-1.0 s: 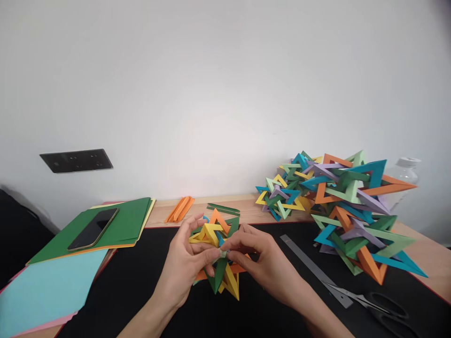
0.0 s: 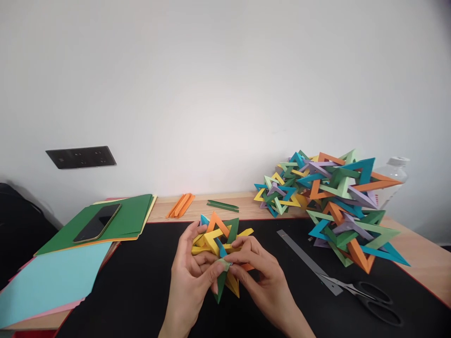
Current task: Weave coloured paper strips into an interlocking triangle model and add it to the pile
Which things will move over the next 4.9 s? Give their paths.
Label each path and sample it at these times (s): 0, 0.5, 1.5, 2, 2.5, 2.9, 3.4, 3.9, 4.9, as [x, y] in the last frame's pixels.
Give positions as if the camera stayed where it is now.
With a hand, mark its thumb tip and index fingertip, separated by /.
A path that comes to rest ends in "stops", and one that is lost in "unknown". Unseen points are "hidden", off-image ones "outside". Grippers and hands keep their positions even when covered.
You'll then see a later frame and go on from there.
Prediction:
multicoloured interlocking paper triangle model: [220, 252] [220, 252] [218, 251] [218, 250] [218, 251] [217, 253] [215, 254] [215, 256] [214, 215]
left hand: [227, 256]/[201, 223] [225, 256]/[201, 227] [223, 257]/[201, 230] [223, 256]/[200, 229] [220, 259]/[198, 228] [217, 256]/[199, 230] [198, 258]/[202, 254] [206, 234]/[212, 230] [194, 209]/[196, 210]
right hand: [231, 266]/[225, 263] [233, 268]/[224, 263] [233, 266]/[221, 261] [233, 266]/[220, 260] [232, 270]/[212, 267] [229, 268]/[219, 274] [232, 272]/[222, 279] [236, 248]/[225, 250] [234, 207]/[230, 204]

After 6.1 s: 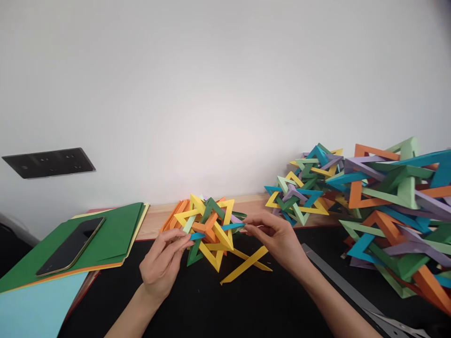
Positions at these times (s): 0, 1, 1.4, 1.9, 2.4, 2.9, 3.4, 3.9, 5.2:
multicoloured interlocking paper triangle model: [210, 232] [209, 222] [211, 218] [209, 218] [212, 227] [210, 237] [213, 227] [218, 229] [216, 217]
left hand: [186, 239]/[195, 240] [202, 245]/[195, 238] [199, 239]/[194, 238] [195, 238]/[189, 233] [193, 241]/[194, 229] [169, 218]/[192, 223] [192, 234]/[188, 216] [203, 246]/[182, 209] [197, 241]/[176, 211]
right hand: [244, 227]/[242, 226] [236, 231]/[238, 230] [235, 231]/[237, 234] [237, 232]/[238, 234] [243, 226]/[241, 233] [242, 226]/[240, 231] [241, 225]/[234, 221] [245, 228]/[241, 207] [250, 228]/[244, 236]

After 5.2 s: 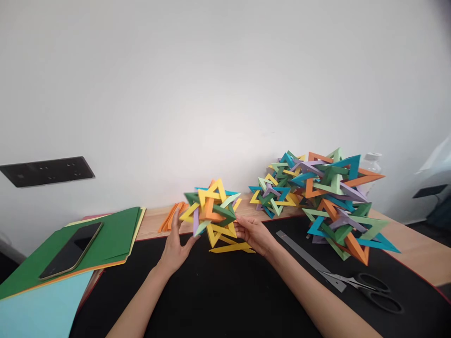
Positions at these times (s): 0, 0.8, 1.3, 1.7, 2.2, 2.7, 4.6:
multicoloured interlocking paper triangle model: [211, 211] hidden hidden [397, 214] [397, 214] hidden hidden
yellow folded paper strips: [233, 247] [233, 247] [233, 247] [233, 247] [220, 243] [210, 214] [245, 212]
green folded paper strips: [223, 209] [223, 209] [223, 209] [223, 209] [223, 209] [206, 208] [238, 204]
orange folded paper strips: [171, 216] [171, 216] [171, 216] [171, 216] [171, 216] [177, 213] [226, 202]
left hand: [195, 233]/[177, 208] [200, 237]/[191, 212] [201, 235]/[192, 210] [202, 237]/[194, 213] [195, 233]/[194, 218] [178, 222]/[174, 210] [198, 227]/[199, 215]

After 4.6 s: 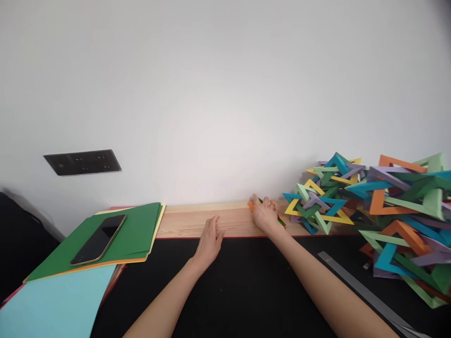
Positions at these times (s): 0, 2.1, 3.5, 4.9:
orange folded paper strips: [254, 206] [272, 217] stops
paper stack with green top sheet: [108, 240] [99, 244] [109, 241] [233, 298]
left hand: [222, 231]/[223, 217] [143, 248]/[156, 229] [110, 238]/[85, 231] unknown

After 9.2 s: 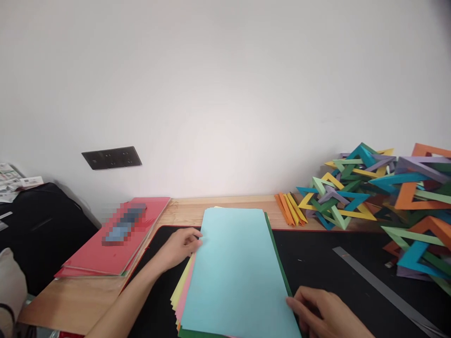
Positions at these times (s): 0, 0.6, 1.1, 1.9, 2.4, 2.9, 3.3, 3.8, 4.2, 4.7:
paper stack with light blue top sheet: [236, 274] [232, 256] stops
left hand: [202, 239]/[200, 242] [157, 229]/[152, 231] [145, 227]/[137, 234] [153, 210]/[149, 209] [156, 213]/[150, 210] [155, 213]/[150, 210] [157, 213]/[152, 214] [153, 220]/[147, 219] stops

